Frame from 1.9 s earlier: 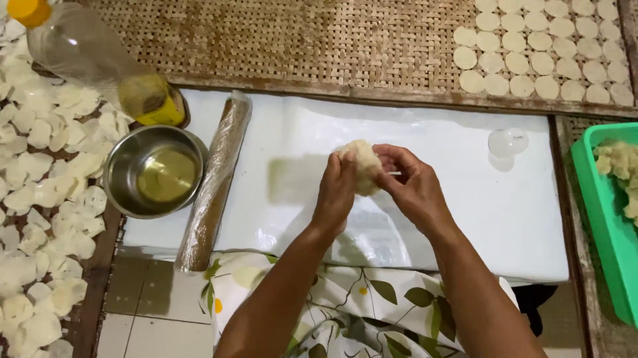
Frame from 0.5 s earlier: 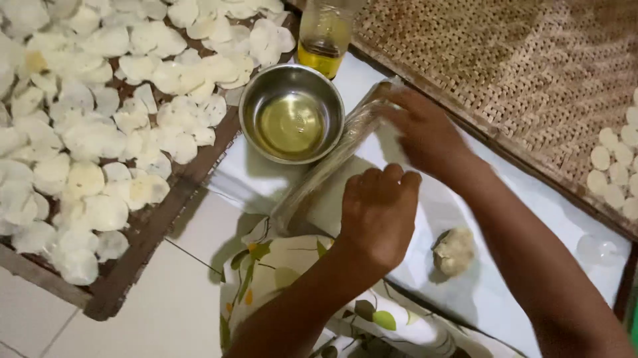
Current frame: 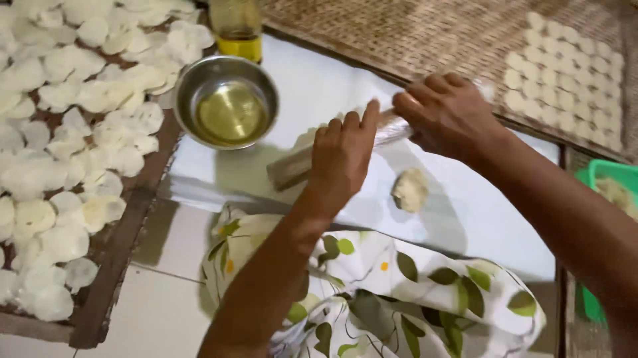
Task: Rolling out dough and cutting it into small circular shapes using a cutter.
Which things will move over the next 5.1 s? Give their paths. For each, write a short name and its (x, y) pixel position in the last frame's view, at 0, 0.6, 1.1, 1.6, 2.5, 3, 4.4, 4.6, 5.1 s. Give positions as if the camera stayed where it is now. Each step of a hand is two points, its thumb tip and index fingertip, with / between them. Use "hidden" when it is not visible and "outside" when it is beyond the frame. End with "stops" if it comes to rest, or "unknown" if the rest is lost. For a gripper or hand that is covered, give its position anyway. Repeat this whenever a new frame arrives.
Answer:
plastic-wrapped wooden rolling pin: (379, 134) (472, 122) (431, 150) (424, 184) (412, 176) (419, 142) (450, 168) (428, 162) (425, 175)
left hand: (358, 136)/(372, 101) (427, 157)/(411, 131) (408, 174)/(399, 152) (408, 191)/(383, 166) (382, 149)/(374, 150) (383, 107)/(395, 98) (421, 154)/(407, 150) (404, 127)/(384, 132) (367, 181)/(378, 158)
right hand: (411, 123)/(412, 109) (525, 157)/(565, 137) (434, 231)/(445, 178) (440, 208)/(449, 183) (449, 164)/(443, 177) (451, 128)/(447, 140) (450, 184)/(460, 155) (445, 148)/(448, 149) (450, 201)/(448, 171)

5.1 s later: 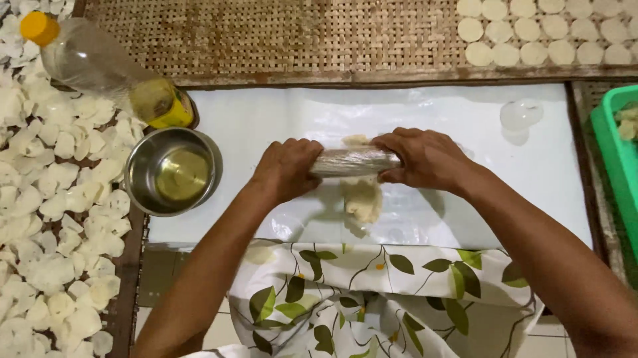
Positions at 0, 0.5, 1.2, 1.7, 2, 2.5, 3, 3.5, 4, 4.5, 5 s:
lump of pale dough: (361, 189) (370, 187) (355, 197) (355, 197) (355, 197) (355, 197) (355, 197) (355, 197) (368, 172) (362, 197) (357, 202)
plastic-wrapped wooden rolling pin: (354, 162) (294, 116) (349, 189) (355, 195) (355, 191) (352, 169) (351, 144) (355, 169) (360, 197) (350, 237) (355, 182)
left hand: (310, 181)/(315, 156) (266, 167)/(243, 147) (306, 210)/(310, 184) (313, 175)/(307, 177) (309, 177)/(305, 177) (305, 144)/(312, 135) (304, 103)/(316, 94) (334, 162)/(319, 138) (312, 189)/(323, 176) (299, 228)/(314, 216) (315, 198)/(323, 169)
right hand: (386, 180)/(378, 150) (371, 152)/(362, 138) (378, 204)/(371, 162) (381, 192)/(387, 187) (383, 170)/(391, 182) (380, 149)/(392, 162) (375, 108)/(384, 114) (378, 160)/(379, 135) (380, 157)/(368, 142) (382, 190)/(376, 188) (379, 198)/(384, 168)

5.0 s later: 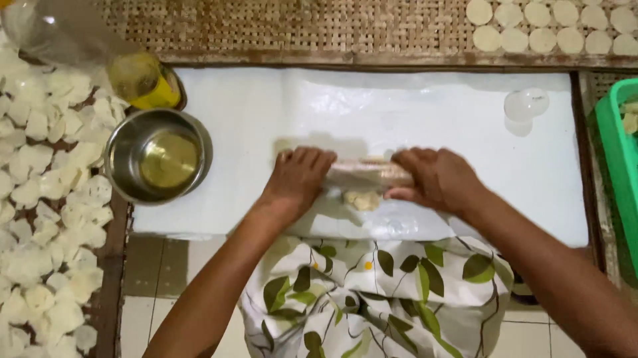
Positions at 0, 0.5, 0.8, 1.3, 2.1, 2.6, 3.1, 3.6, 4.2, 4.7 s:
lump of pale dough: (363, 195) (363, 195) (363, 195) (363, 195) (363, 195) (363, 195) (374, 143) (359, 168) (367, 176) (368, 175)
plastic-wrapped wooden rolling pin: (365, 175) (361, 167) (362, 164) (364, 148) (364, 106) (364, 138) (349, 166) (356, 243) (366, 247) (367, 245)
left hand: (321, 190)/(331, 160) (330, 157)/(324, 140) (328, 145)/(324, 124) (321, 128)/(331, 81) (315, 65)/(334, 24) (352, 144)/(339, 108) (313, 158)/(328, 147) (307, 234)/(334, 218) (322, 238)/(341, 222) (322, 236)/(341, 221)
right hand: (391, 193)/(396, 160) (383, 160)/(392, 154) (386, 149)/(396, 153) (391, 124)/(399, 133) (386, 60)/(395, 63) (385, 130)/(388, 104) (385, 106)/(381, 102) (373, 174)/(369, 170) (339, 148)/(327, 155) (348, 149)/(337, 147)

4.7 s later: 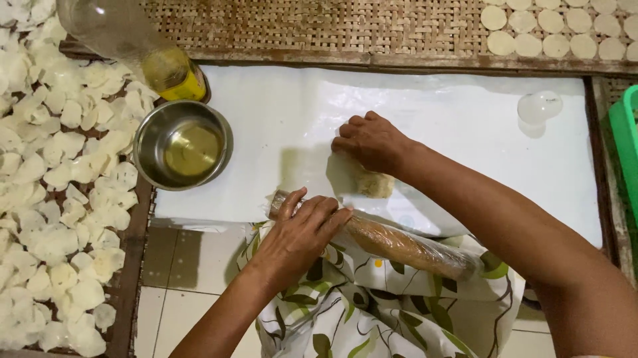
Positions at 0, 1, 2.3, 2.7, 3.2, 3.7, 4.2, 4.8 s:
lump of pale dough: (373, 177) (369, 164) stops
plastic-wrapped wooden rolling pin: (373, 237) (373, 235) (371, 159) (371, 150) (368, 116) (371, 140) (376, 158) (369, 171)
left hand: (328, 228)/(347, 212) (329, 225)/(345, 210) (356, 171)/(349, 142) (337, 128)/(331, 127) (323, 82)/(345, 35) (347, 128)/(334, 100) (336, 162)/(342, 139) (333, 147)/(324, 145)
right hand: (354, 150)/(344, 147) (401, 155)/(400, 146) (389, 184)/(399, 153) (396, 134)/(405, 144) (391, 78)/(400, 78) (393, 134)/(399, 100) (403, 177)/(404, 144) (398, 162)/(405, 160)

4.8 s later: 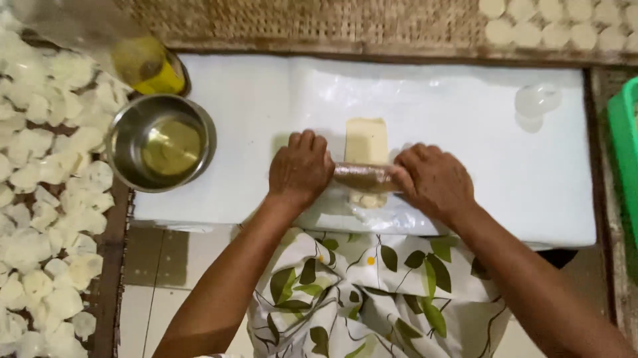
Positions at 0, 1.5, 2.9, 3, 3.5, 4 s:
plastic-wrapped wooden rolling pin: (365, 177) (363, 179) (362, 125) (361, 120) (363, 101) (366, 122)
left hand: (326, 153)/(317, 149) (331, 162)/(320, 139) (329, 106)/(344, 64) (327, 97)/(345, 55) (328, 65)/(338, 29) (340, 123)/(325, 91)
right hand: (395, 169)/(401, 165) (384, 167)/(394, 137) (386, 101)/(386, 77) (386, 95)/(385, 70) (380, 57)/(382, 29) (388, 115)/(395, 83)

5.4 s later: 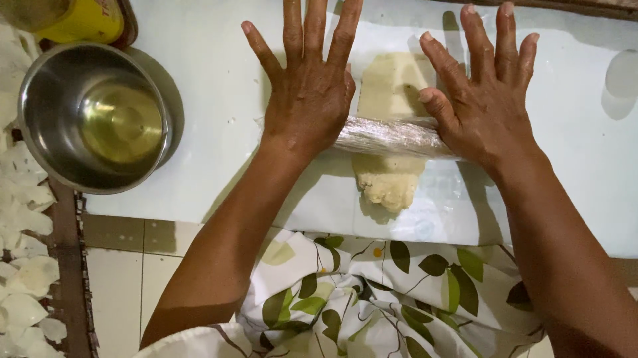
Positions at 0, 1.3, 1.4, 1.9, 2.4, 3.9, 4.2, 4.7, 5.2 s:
plastic-wrapped wooden rolling pin: (391, 136) (379, 154) (378, 155) (383, 164) (378, 167) (367, 176) (372, 173) (379, 126) (383, 90)
left hand: (340, 71)/(350, 1) (316, 73)/(341, 16) (312, 83)/(341, 22) (315, 112)/(340, 41) (311, 133)/(341, 64) (339, 144)/(319, 107) (341, 169)/(330, 145) (332, 86)/(359, 19) (322, 16)/outside
right hand: (424, 97)/(426, 38) (400, 112)/(395, 64) (399, 116)/(397, 68) (401, 134)/(401, 83) (391, 155)/(396, 97) (395, 154)/(399, 127) (378, 182)/(393, 151) (404, 87)/(400, 57) (408, 19)/outside

